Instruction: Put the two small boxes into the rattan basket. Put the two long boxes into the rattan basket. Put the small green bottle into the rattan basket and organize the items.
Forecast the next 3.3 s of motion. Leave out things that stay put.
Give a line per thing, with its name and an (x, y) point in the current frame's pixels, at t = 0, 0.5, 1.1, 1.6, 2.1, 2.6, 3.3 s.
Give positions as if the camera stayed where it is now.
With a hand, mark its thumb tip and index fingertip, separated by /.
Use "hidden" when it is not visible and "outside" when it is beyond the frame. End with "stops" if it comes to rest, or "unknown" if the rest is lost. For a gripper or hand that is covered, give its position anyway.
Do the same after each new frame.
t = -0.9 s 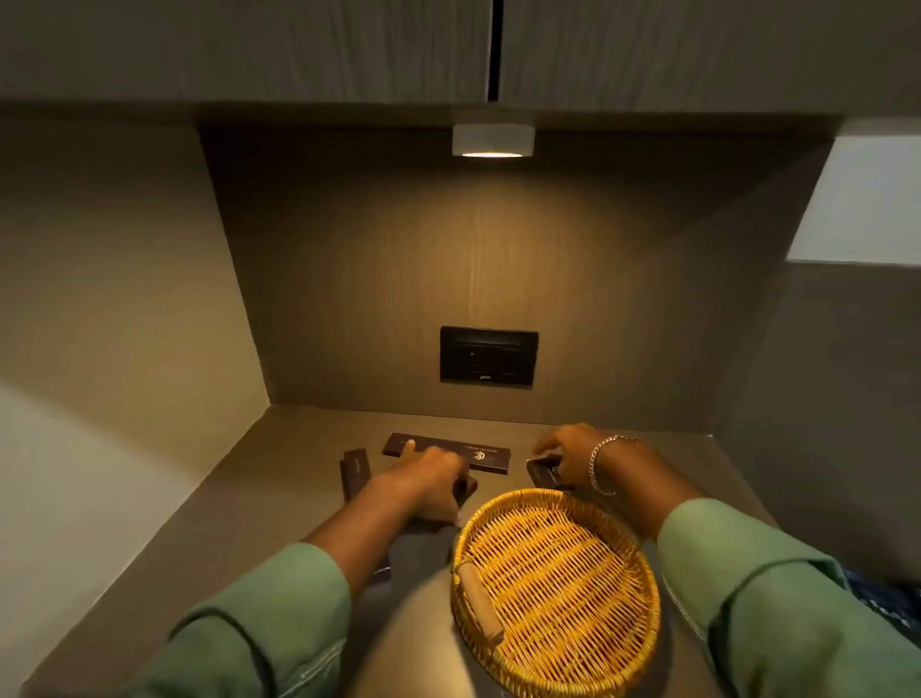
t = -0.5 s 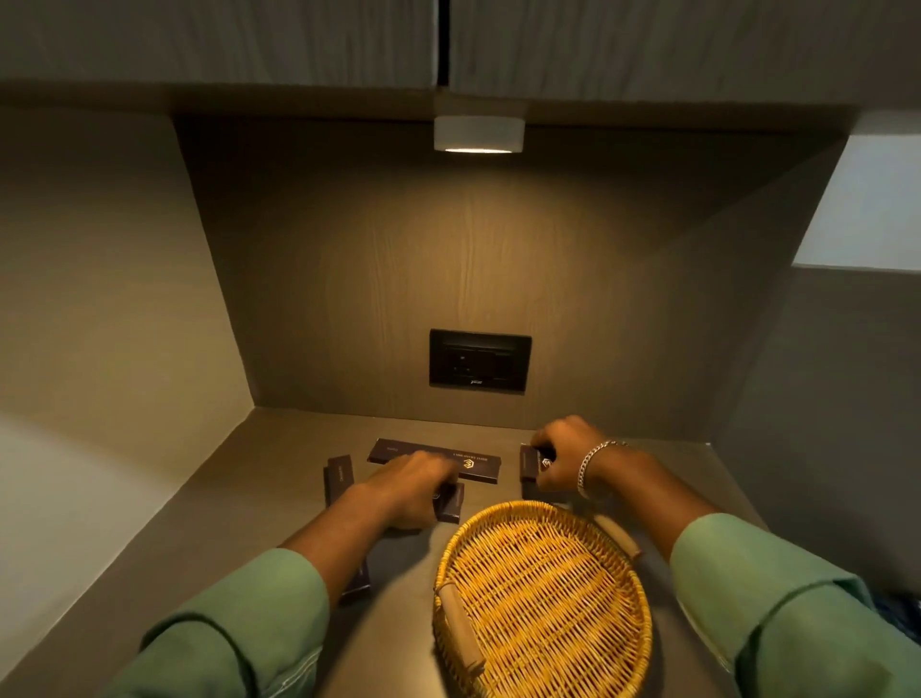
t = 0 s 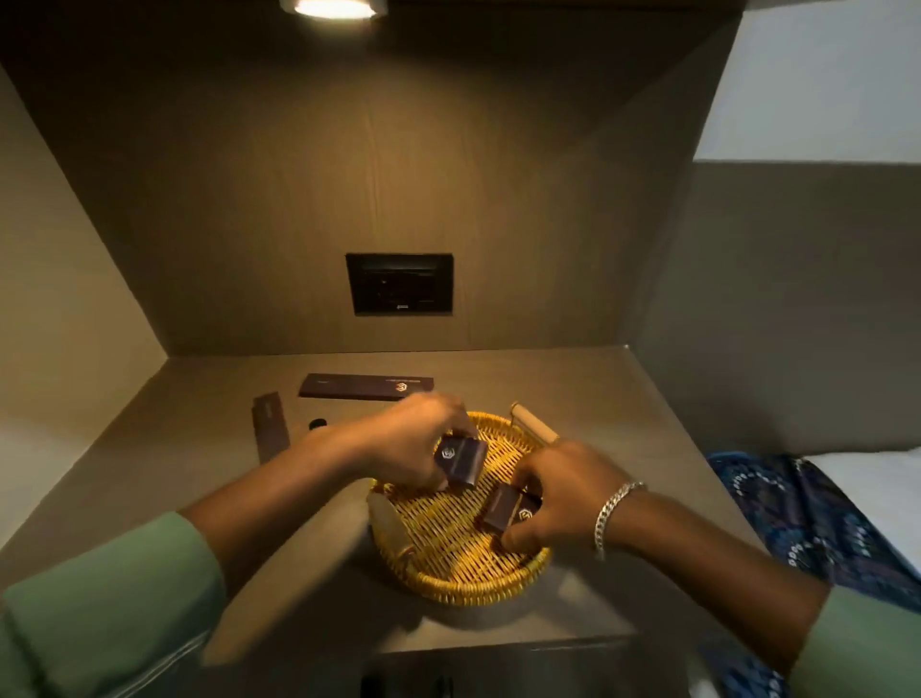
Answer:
small dark brown box: (460, 459) (477, 497) stops
small dark brown box: (511, 509) (511, 528) (517, 532) stops
long dark brown box: (366, 386) (366, 386) (357, 385) (396, 348) (469, 433) (488, 442) (488, 442)
long dark brown box: (272, 433) (272, 433) (277, 469) (364, 423) (424, 517) (413, 512) (413, 512)
small green bottle with black cap: (318, 427) (318, 427) (318, 427) (318, 427) (318, 427) (318, 427) (444, 439)
left hand: (448, 480)/(481, 432) (450, 497)/(501, 439) (285, 413)/(272, 404) (363, 361)/(321, 336) (412, 432)/(381, 426) (316, 428)/(331, 392) (437, 440)/(451, 426)
right hand: (498, 545)/(517, 500) (493, 551)/(508, 467) (390, 400)/(384, 373) (416, 378)/(429, 358) (480, 472)/(495, 430) (483, 434)/(496, 398) (530, 431)/(534, 423)

